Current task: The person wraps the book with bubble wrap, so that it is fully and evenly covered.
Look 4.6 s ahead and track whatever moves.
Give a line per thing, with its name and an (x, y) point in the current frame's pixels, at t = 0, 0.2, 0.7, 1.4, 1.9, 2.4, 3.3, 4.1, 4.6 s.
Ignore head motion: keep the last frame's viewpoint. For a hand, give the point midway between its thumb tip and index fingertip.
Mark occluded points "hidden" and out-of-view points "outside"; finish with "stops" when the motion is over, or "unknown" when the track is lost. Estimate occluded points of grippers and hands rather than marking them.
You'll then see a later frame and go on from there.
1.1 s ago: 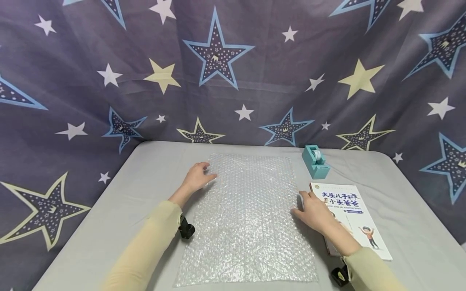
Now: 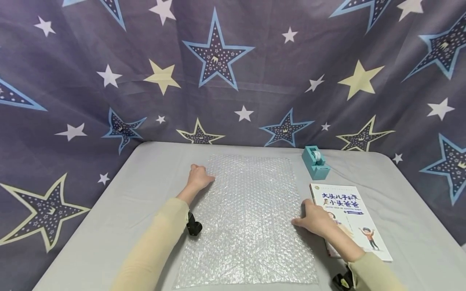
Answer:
left hand: (206, 175) (206, 174) (207, 173) (205, 173) (200, 173) (197, 174) (194, 179) (189, 186) (185, 191)
right hand: (294, 213) (294, 213) (293, 214) (293, 208) (292, 205) (291, 202) (290, 198) (289, 194) (286, 190)

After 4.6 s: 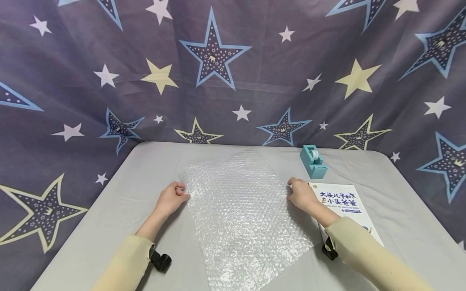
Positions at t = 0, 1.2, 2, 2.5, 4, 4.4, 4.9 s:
left hand: (183, 191) (178, 196) (177, 198) (173, 199) (201, 192) (226, 192) (254, 198)
right hand: (284, 190) (280, 185) (278, 183) (277, 183) (287, 184) (300, 188) (315, 195)

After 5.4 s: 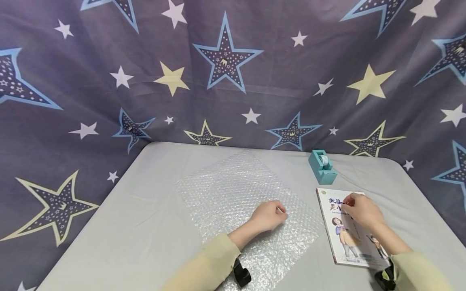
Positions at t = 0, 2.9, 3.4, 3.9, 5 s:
white illustrated children's book: (355, 226) (356, 227) (356, 227) (354, 229) (327, 217)
left hand: (281, 213) (335, 236) (328, 228) (326, 231) (293, 216)
right hand: (338, 205) (369, 222) (369, 221) unknown

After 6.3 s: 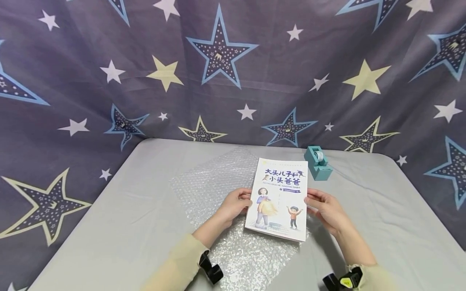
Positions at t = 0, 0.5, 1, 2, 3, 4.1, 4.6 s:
white illustrated children's book: (277, 197) (265, 197) (252, 193) (239, 189) (237, 192) stops
left hand: (248, 198) (235, 196) (224, 193) (212, 190) (212, 194) stops
right hand: (299, 194) (286, 194) (272, 189) (257, 185) (255, 189) stops

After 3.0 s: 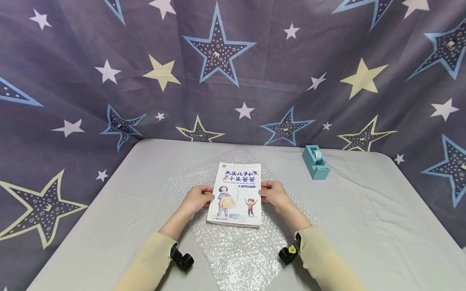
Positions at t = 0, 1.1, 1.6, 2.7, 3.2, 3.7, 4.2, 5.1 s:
left hand: (210, 194) (209, 197) (210, 196) (209, 196) (208, 195) (193, 188) (178, 181) (171, 179)
right hand: (254, 188) (257, 190) (257, 190) (256, 192) (258, 194) (267, 193) (282, 193) (304, 201)

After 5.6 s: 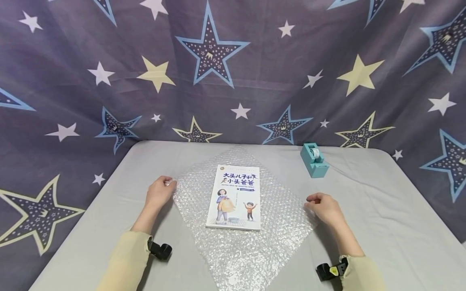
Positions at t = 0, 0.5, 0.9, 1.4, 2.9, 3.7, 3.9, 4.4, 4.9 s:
left hand: (168, 180) (169, 176) (169, 174) (175, 177) (182, 170) (200, 156) (202, 154) (208, 156) (208, 157)
right hand: (302, 202) (302, 202) (303, 202) (304, 203) (272, 176) (261, 167) (259, 164) (256, 160) (251, 160)

